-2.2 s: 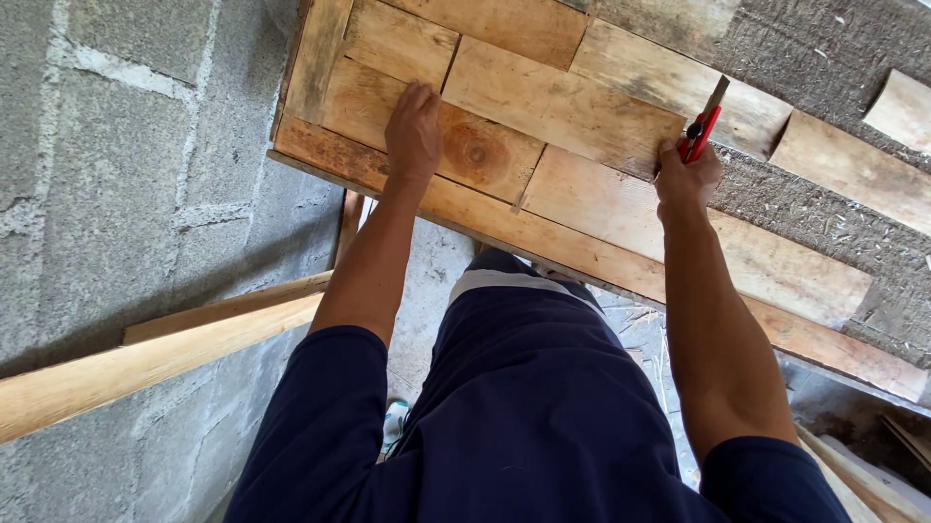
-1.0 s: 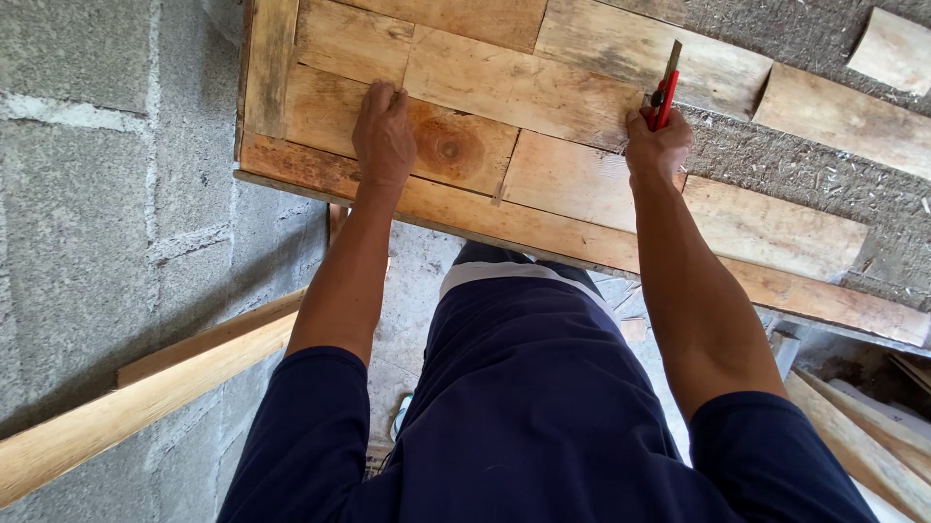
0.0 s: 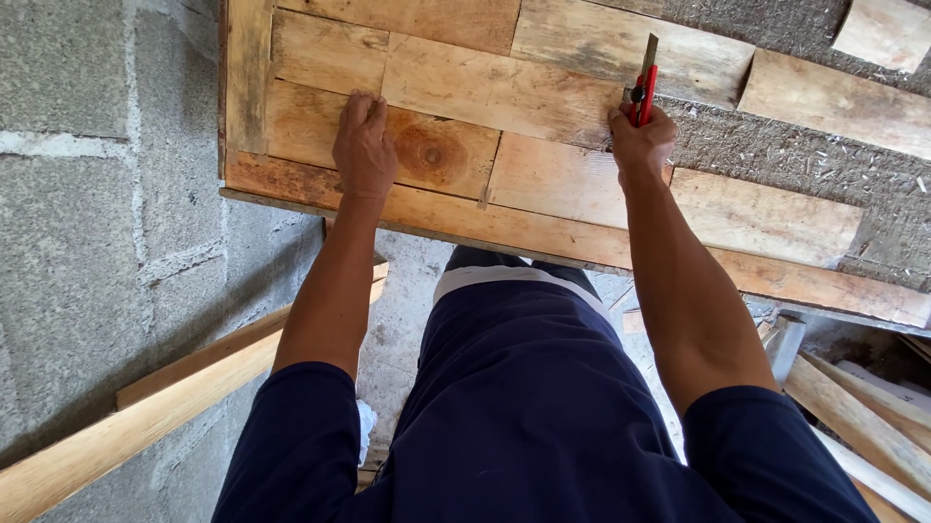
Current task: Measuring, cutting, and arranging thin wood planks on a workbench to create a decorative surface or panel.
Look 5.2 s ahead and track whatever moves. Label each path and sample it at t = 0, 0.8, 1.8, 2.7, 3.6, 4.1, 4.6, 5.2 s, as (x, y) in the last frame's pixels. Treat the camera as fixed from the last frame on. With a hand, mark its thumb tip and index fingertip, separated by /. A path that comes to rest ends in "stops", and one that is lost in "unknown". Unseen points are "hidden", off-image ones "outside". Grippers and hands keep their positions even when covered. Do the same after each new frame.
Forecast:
red utility knife: (644, 86) (645, 86) (640, 89) (645, 86) (642, 90) (654, 144) (612, 171) (606, 171)
left hand: (383, 132)/(381, 98) (377, 125)/(378, 101) (379, 120)/(384, 94) (371, 133)/(387, 105) (403, 117)/(381, 92) (460, 166)/(427, 118) (462, 169)/(428, 121) (467, 173)/(432, 123)
right hand: (613, 113)/(622, 111) (612, 111)/(619, 110) (608, 115)/(615, 115) (610, 112)/(617, 114) (611, 113)/(617, 118) (639, 164)/(643, 162) (608, 181)/(616, 174) (604, 185)/(612, 179)

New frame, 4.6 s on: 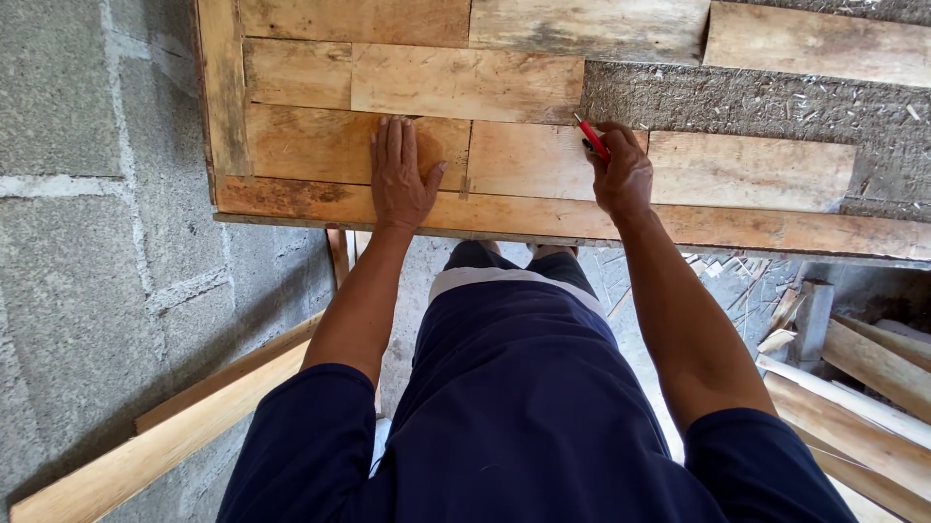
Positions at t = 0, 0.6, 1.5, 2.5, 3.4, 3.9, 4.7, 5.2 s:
red utility knife: (594, 141) (588, 143) (585, 149) (611, 70) (609, 61) (649, 63) outside outside
long thin wood plank: (467, 84) (467, 84) (467, 84) (467, 84) (466, 73) (487, 70) outside outside
left hand: (444, 160)/(405, 118) (450, 164)/(409, 119) (457, 158)/(428, 112) (454, 160)/(424, 114) (457, 148)/(423, 103) (457, 148)/(404, 110) (478, 108)/(428, 75) (644, 15)/outside
right hand: (590, 152)/(597, 144) (588, 157)/(595, 150) (584, 160)/(592, 156) (584, 105)/(599, 100) (575, 99)/(591, 97) (602, 103)/(614, 96) (910, 28)/outside outside

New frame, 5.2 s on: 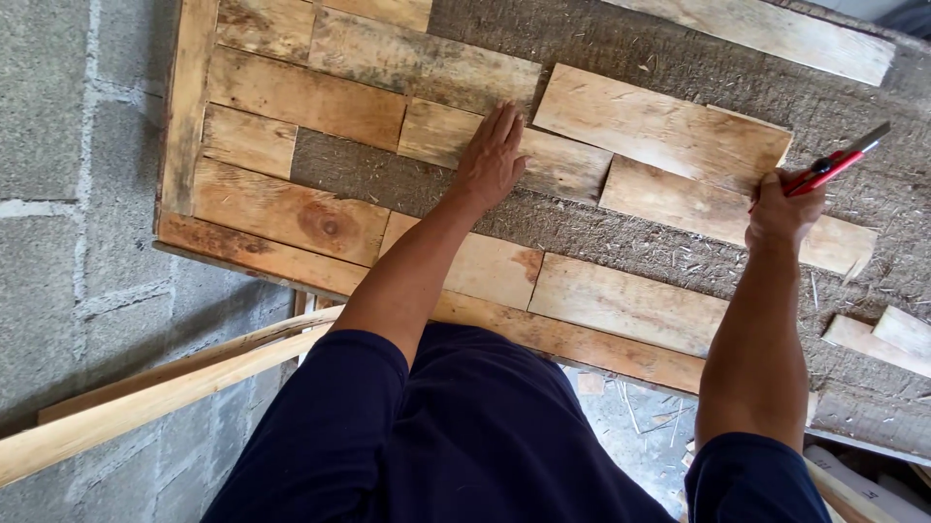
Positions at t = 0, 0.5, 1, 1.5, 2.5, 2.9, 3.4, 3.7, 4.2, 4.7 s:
red utility knife: (832, 166) (821, 150) (813, 131) (798, 134) (772, 138) (808, 136) (805, 125) (822, 120) (784, 123) (801, 130)
short pale wood offcut: (756, 119) (756, 119) (756, 119) (756, 119) (755, 124) (784, 129) (797, 118) (815, 139) stops
left hand: (530, 157)/(518, 111) (532, 148)/(529, 114) (532, 150)/(532, 117) (532, 147)/(533, 119) (534, 151)/(534, 115) (533, 151)/(534, 116) (530, 151)/(534, 114) (529, 151)/(533, 113) (528, 152)/(533, 114) (494, 132)/(527, 125)
right hand: (767, 173)/(792, 171) (757, 165)/(783, 161) (762, 159)/(789, 146) (750, 160)/(782, 148) (764, 159)/(782, 137) (798, 161)/(818, 152) (770, 160)/(806, 150) (776, 145)/(801, 146) (741, 150)/(763, 157) (746, 152)/(767, 159)

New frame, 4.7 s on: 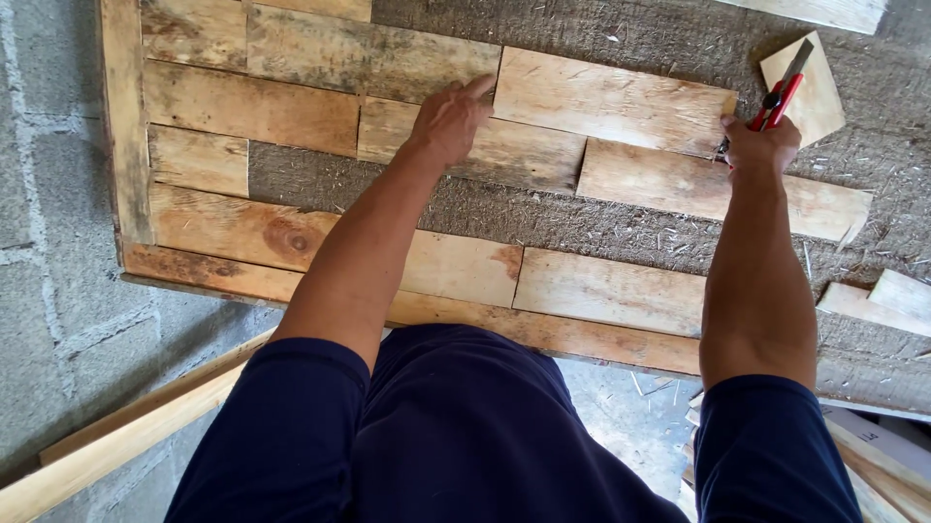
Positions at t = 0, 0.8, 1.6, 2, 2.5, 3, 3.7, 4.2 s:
red utility knife: (784, 90) (787, 91) (821, 95) (849, 225) (540, 261) (478, 231) stops
long thin wood plank: (612, 102) (616, 99) (632, 102) (691, 103) (450, 127) (438, 123) (427, 139) (429, 140)
left hand: (451, 127)/(486, 115) (462, 109)/(473, 115) (462, 106)/(477, 84) (466, 80)/(466, 83) (425, 102)/(407, 78) (422, 93)/(409, 63) (443, 126)/(423, 65) (457, 145)/(451, 84)
right hand: (726, 119)/(749, 125) (727, 117)/(749, 124) (757, 111)/(785, 117) (799, 208)/(820, 208) (502, 256)/(512, 254) (441, 244)/(454, 243) stops

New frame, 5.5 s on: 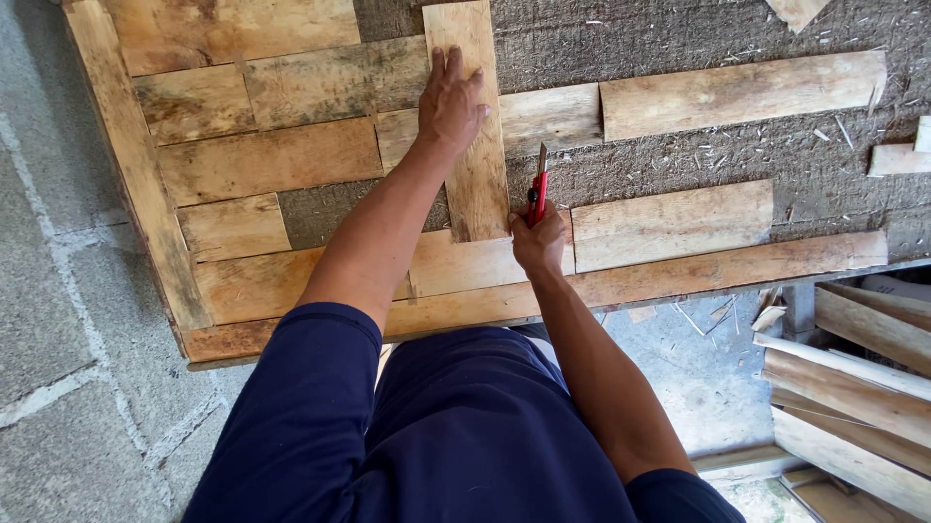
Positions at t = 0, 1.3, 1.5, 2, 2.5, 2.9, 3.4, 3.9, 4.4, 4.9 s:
red utility knife: (538, 190) (533, 174) (519, 119) (492, 51) (492, 53) (492, 59) (491, 71) (493, 91) (493, 105) (494, 116)
left hand: (483, 111)/(478, 70) (473, 102)/(476, 83) (466, 104)/(472, 65) (466, 101)/(475, 54) (462, 92)/(476, 50) (461, 91)/(477, 49) (451, 87)/(476, 49) (452, 90)/(478, 49) (469, 95)/(477, 51) (469, 94)/(475, 51)
right hand: (512, 217)/(521, 213) (519, 193)/(525, 197) (514, 142)/(524, 115) (501, 72)/(500, 37) (501, 79)/(501, 42) (501, 82)/(498, 52) (502, 94)/(496, 59) (503, 114)/(500, 79) (502, 131)/(499, 94) (502, 143)/(499, 107)

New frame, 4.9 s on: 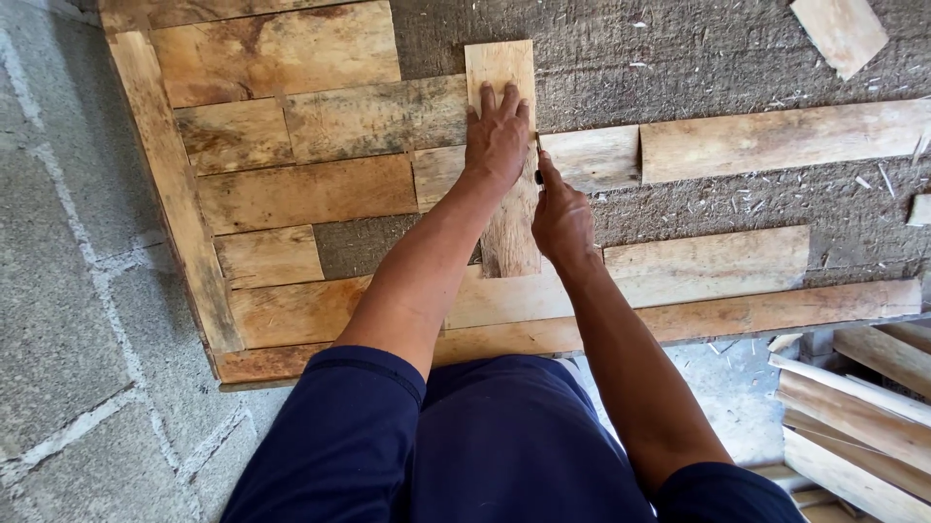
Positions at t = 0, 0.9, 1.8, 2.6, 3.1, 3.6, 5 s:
red utility knife: (540, 163) (538, 102) (554, 148) (541, 133) (536, 170) (552, 161) (574, 186)
left hand: (512, 135)/(521, 93) (502, 133)/(521, 97) (502, 131)/(520, 101) (506, 132)/(525, 100) (519, 134)/(514, 137) (523, 120)/(516, 126) (511, 139)/(520, 115)
right hand: (547, 190)/(546, 154) (549, 121)/(546, 91) (562, 166)/(557, 137) (555, 154)/(549, 122) (546, 198)/(545, 165) (561, 184)/(558, 155) (577, 213)/(585, 192)

